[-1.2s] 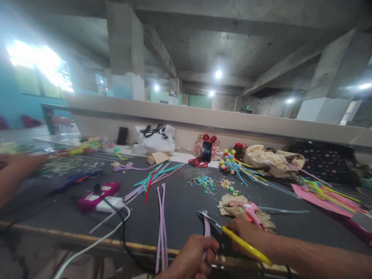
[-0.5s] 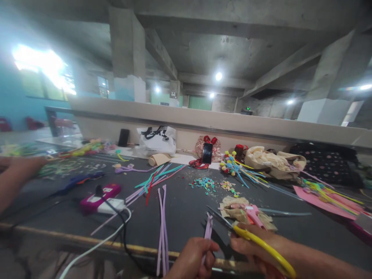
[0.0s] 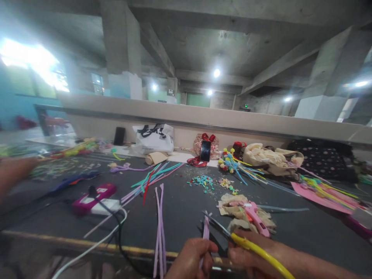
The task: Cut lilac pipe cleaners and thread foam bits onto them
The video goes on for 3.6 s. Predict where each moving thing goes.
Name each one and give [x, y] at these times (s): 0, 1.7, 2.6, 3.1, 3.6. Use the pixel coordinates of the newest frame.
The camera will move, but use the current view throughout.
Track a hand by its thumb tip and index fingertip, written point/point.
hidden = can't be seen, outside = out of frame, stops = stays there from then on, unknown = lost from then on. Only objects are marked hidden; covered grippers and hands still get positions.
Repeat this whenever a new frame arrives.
yellow-handled scissors: [237, 240] [228, 242] [230, 241] [243, 253] hidden
left hand: [211, 239]/[215, 251] [209, 248]/[216, 262] [213, 244]/[215, 257] [211, 243]/[216, 259] [213, 244]/[219, 258]
right hand: [230, 254]/[235, 261] [228, 250]/[227, 256] [228, 254]/[231, 255] [242, 268]/[244, 276] unknown

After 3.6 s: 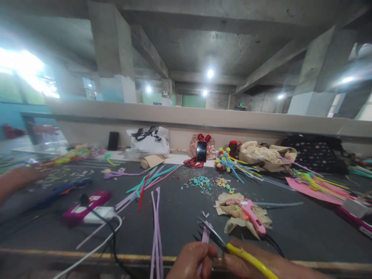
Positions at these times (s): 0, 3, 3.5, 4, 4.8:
yellow-handled scissors: hidden hidden [234, 222] [216, 215] [217, 209]
bunch of lilac pipe cleaners: [205, 240] [202, 247] [201, 242] [205, 242] [210, 247]
left hand: [209, 245]/[216, 259] [206, 241]/[212, 245] [210, 230]/[214, 245] [216, 243]/[220, 250] [211, 253]/outside

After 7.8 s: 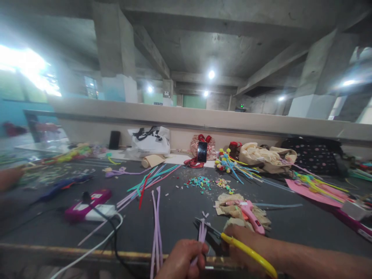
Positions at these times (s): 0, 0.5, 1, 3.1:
yellow-handled scissors: [228, 240] [237, 248] [229, 248] hidden
right hand: [228, 254]/[229, 258] [232, 270]/[236, 276] [225, 264]/outside unknown

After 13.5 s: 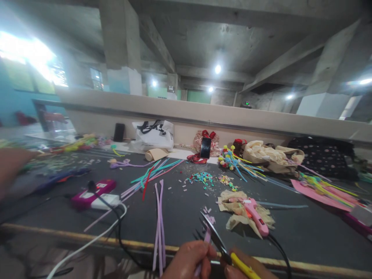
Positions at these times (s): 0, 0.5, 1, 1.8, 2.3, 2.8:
bunch of lilac pipe cleaners: [207, 240] [205, 240] [203, 242] [202, 245] stops
left hand: [210, 244]/[216, 262] [210, 240]/[213, 254] [208, 236]/[211, 249] [208, 235]/[212, 249] [211, 234]/[213, 253] [205, 237]/[212, 243]

